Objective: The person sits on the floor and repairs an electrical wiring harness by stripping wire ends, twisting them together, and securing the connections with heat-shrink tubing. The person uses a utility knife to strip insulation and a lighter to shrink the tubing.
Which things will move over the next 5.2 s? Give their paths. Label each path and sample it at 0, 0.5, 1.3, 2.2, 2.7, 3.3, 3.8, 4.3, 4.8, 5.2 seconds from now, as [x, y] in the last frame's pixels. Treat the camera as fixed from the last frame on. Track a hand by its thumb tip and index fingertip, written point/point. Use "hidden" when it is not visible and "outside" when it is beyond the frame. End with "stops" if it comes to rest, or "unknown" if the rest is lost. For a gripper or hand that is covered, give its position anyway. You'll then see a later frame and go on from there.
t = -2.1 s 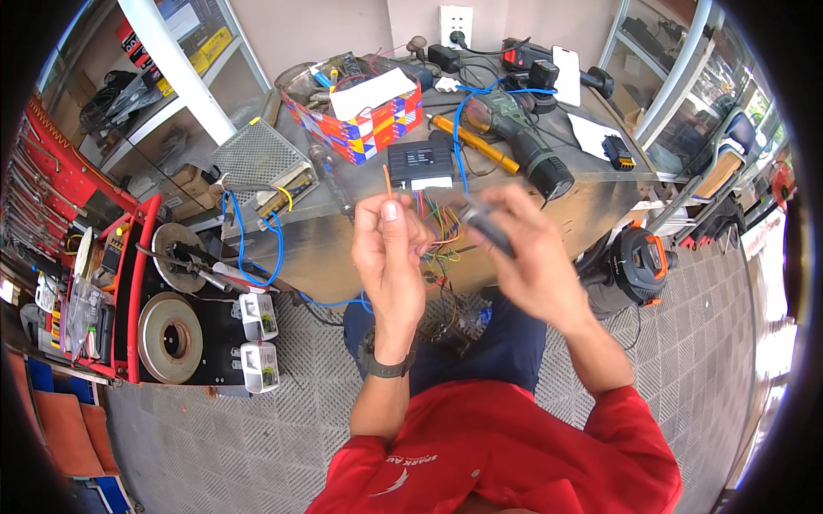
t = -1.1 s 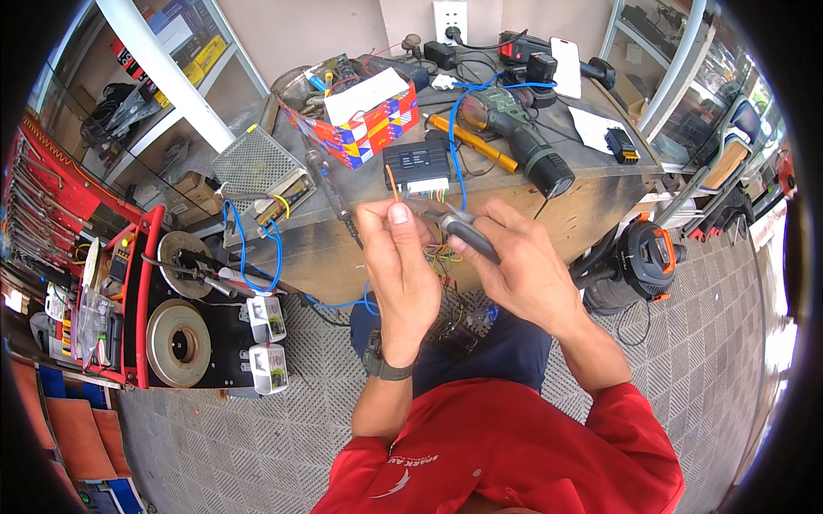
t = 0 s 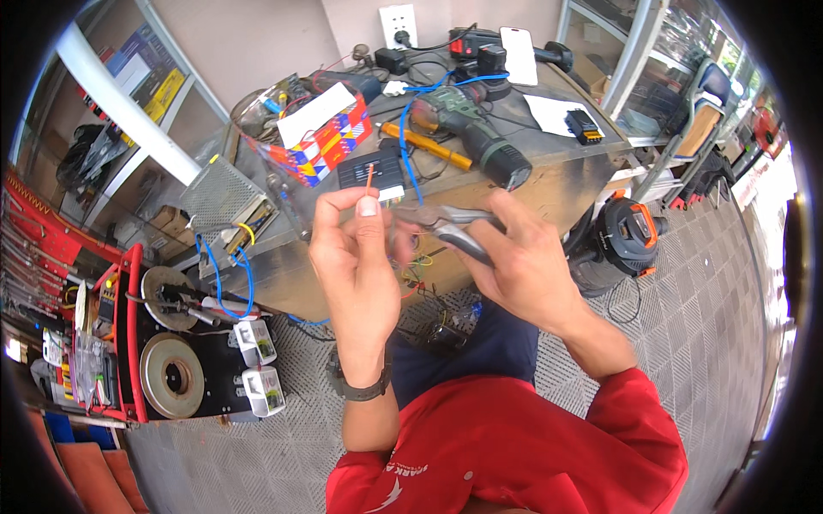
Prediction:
grey-handled pliers: [450, 226] [422, 245] [481, 231] [472, 209] [475, 220] [493, 224] [512, 220] [515, 222] [485, 251] [476, 249]
multicoloured wiring harness: [406, 242] [400, 209] [412, 227] [425, 230] [426, 239] [417, 231] [408, 233] [406, 231] [419, 239] [419, 220]
left hand: [368, 198]/[376, 195] [348, 160]/[355, 161] [375, 185]/[382, 188] [406, 194]/[406, 207] [410, 204]/[420, 211] [418, 259]/[395, 199] [364, 244]/[370, 222] [369, 240]/[366, 224] [379, 212]/[382, 208] [412, 211]/[397, 186]
right hand: [459, 248]/[470, 232] [413, 261]/[413, 278] [470, 246]/[476, 237] [489, 237]/[469, 219] [488, 243]/[482, 231] [503, 251]/[505, 230] [523, 239]/[517, 230] [526, 244]/[522, 236] [499, 278]/[495, 257] [498, 280]/[492, 254]

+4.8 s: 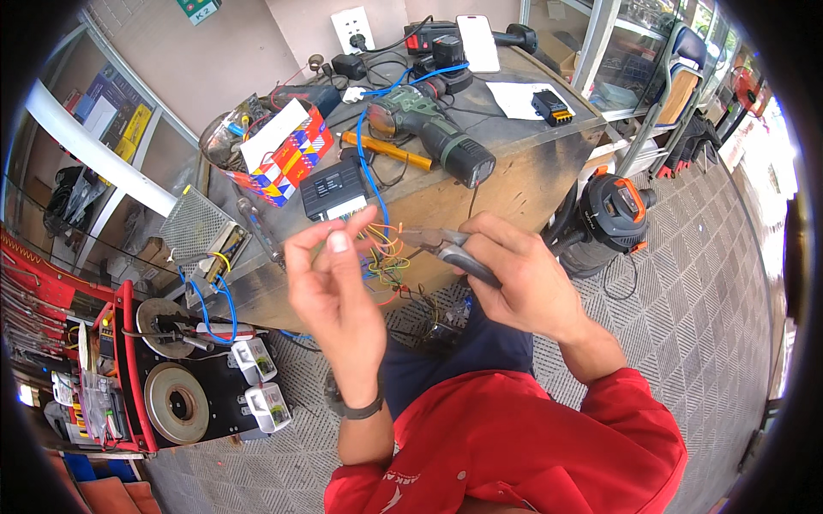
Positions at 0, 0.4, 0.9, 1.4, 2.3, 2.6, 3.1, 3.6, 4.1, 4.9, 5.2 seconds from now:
grey-handled pliers: [455, 252] [446, 251] [442, 262] [407, 287] [193, 217] [214, 213] stops
multicoloured wiring harness: [381, 251] [380, 231] [371, 234] [382, 230] [361, 241] [365, 244] [371, 248] [374, 250] [374, 246] [370, 239] [370, 239]
left hand: [335, 229]/[340, 224] [370, 223]/[355, 199] [393, 267]/[396, 267] [334, 230]/[377, 277] [379, 266]/[391, 249] [371, 283]/[364, 265] [387, 312]/[357, 294] [342, 272]/[354, 273] [351, 269]/[352, 262] [408, 290]/[410, 270] [409, 291]/[411, 271]
right hand: [473, 278]/[465, 258] [472, 280]/[461, 255] [472, 289]/[460, 264] [407, 312]/[424, 318] [204, 230]/[218, 206] [197, 193]/[202, 166] [429, 298]/[414, 281] [436, 275]/[426, 258] [412, 289]/[402, 287] [408, 302]/[405, 291] [409, 301]/[406, 288]

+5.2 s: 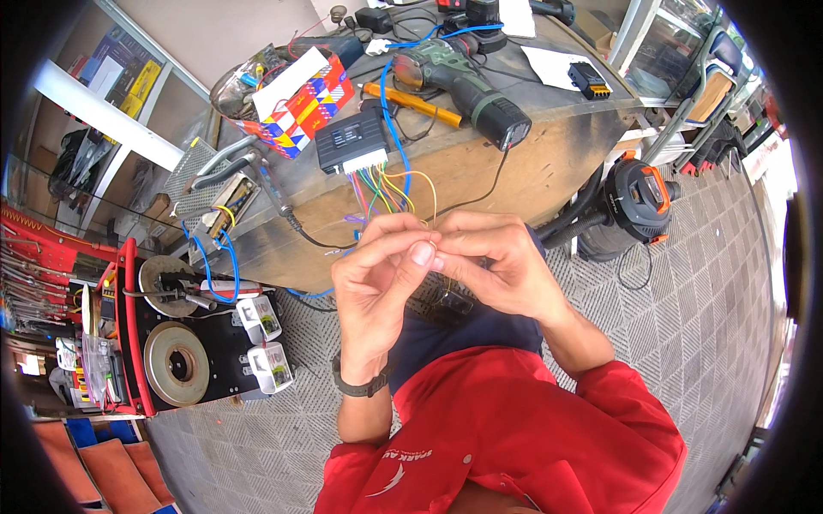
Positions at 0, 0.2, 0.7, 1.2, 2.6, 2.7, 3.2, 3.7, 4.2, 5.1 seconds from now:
black cable with small connector: hidden hidden hidden hidden [437, 258] [443, 262] [454, 257] [442, 261] [467, 254] [439, 263]
left hand: [428, 256]/[432, 234] [429, 248]/[434, 236] [427, 248]/[433, 241] [430, 258]/[424, 246] [376, 245]/[370, 231] [401, 245]/[399, 231] [445, 261]/[444, 246] [436, 262]/[434, 254] [421, 258]/[418, 253] [431, 265]/[427, 257]
right hand: [427, 267]/[425, 253] [434, 269]/[430, 248] [475, 235]/[447, 227] [473, 238]/[458, 220] [450, 284]/[445, 267] [451, 278]/[447, 266] [452, 268]/[451, 248] [442, 269]/[441, 255] [468, 249]/[473, 235] [439, 265]/[441, 253]

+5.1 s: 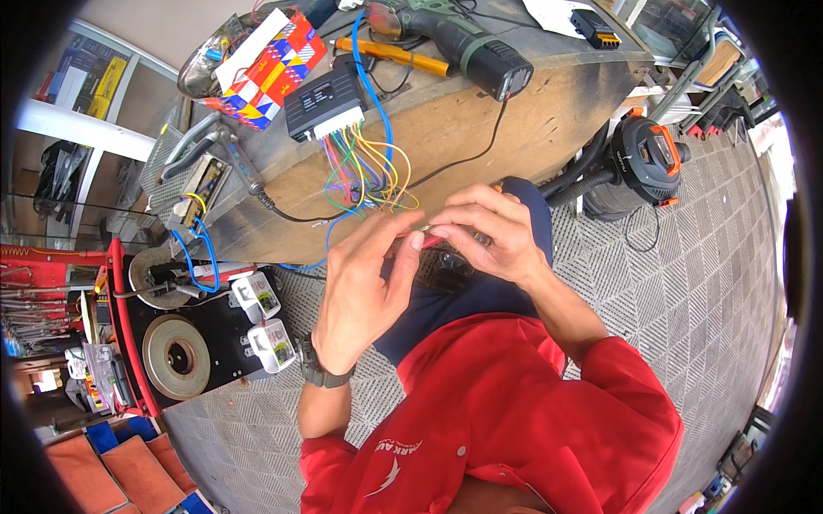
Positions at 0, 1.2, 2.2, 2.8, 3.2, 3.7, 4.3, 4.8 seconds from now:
black cable with small connector: [433, 231] [435, 231] [452, 198] [439, 206] [437, 204] [435, 210] [437, 185] hidden
left hand: [423, 236]/[419, 226] [415, 231]/[422, 219] [407, 212]/[403, 198] [413, 210]/[410, 196] [415, 208]/[413, 195] [421, 213]/[420, 196] [441, 213]/[441, 199] [419, 222]/[424, 209]
right hand: [434, 234]/[435, 220] [433, 223]/[435, 217] [446, 209]/[442, 183] [438, 206]/[435, 196] [435, 206]/[432, 195] [435, 215]/[432, 198] [498, 213]/[498, 201] [518, 220]/[518, 211]

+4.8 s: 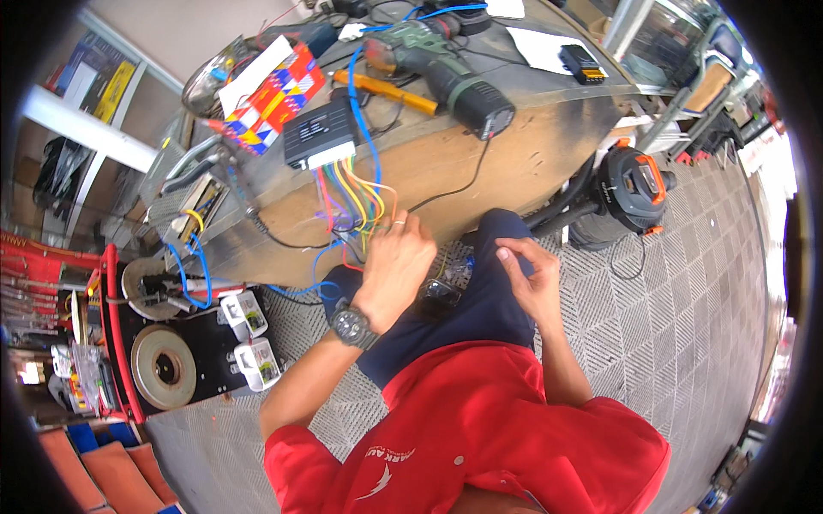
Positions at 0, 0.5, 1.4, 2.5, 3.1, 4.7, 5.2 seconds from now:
red test lead with alligator clips: hidden hidden hidden hidden [438, 322] [437, 296] [451, 250]
left hand: [406, 251]/[410, 239] [397, 239]/[408, 224] [271, 290]/[287, 306] [415, 348]/[405, 350] [435, 309]/[435, 299] [444, 305]/[435, 300] [430, 251]/[412, 237]
right hand: [501, 252]/[501, 243] [517, 265]/[518, 256] [561, 295]/[556, 307] [524, 348]/[527, 353] [583, 342]/[588, 348] [435, 306]/[434, 291] [450, 256]/[448, 241]

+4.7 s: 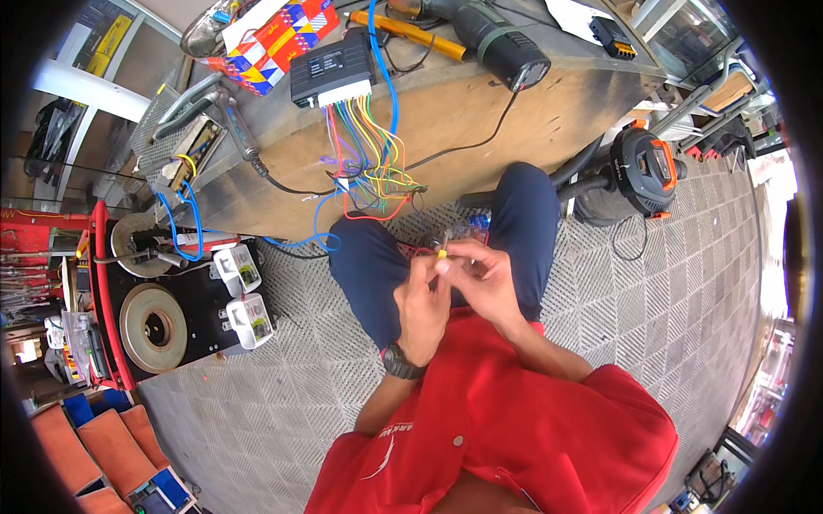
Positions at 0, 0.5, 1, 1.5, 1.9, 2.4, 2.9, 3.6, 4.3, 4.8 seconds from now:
red test lead with alligator clips: [442, 254] [459, 207] [455, 204] [453, 208] [451, 206] [448, 212] [450, 213] [468, 250] [466, 237] [425, 261]
left hand: [449, 264]/[441, 258] [437, 207]/[418, 192] [433, 204]/[430, 197] [437, 206]/[434, 200] [435, 209]/[434, 203] [432, 210]/[431, 204] [428, 212]/[425, 203] [502, 247]/[515, 255] [472, 273]/[473, 254] [417, 300]/[426, 281]
right hand: [440, 265]/[440, 248] [459, 214]/[458, 198] [459, 210]/[457, 197] [457, 214]/[456, 199] [456, 213]/[453, 196] [451, 222]/[449, 206] [452, 218]/[451, 201] [511, 304]/[514, 301] [497, 256]/[488, 235] [441, 295]/[426, 321]

